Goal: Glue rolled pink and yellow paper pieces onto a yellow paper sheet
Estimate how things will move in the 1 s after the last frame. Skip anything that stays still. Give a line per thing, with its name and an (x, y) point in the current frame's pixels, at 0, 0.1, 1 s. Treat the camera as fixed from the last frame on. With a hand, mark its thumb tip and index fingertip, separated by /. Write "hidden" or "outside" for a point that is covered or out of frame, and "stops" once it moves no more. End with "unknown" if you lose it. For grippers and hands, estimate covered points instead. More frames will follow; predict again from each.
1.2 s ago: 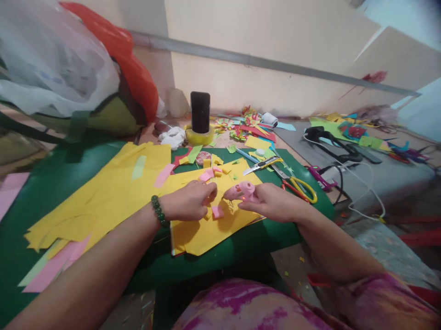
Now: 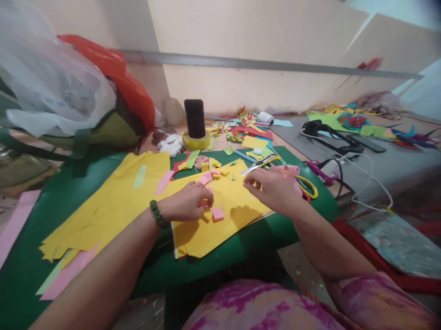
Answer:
right hand: (246, 183)/(246, 185) (238, 178)/(234, 177) (228, 205)/(222, 205)

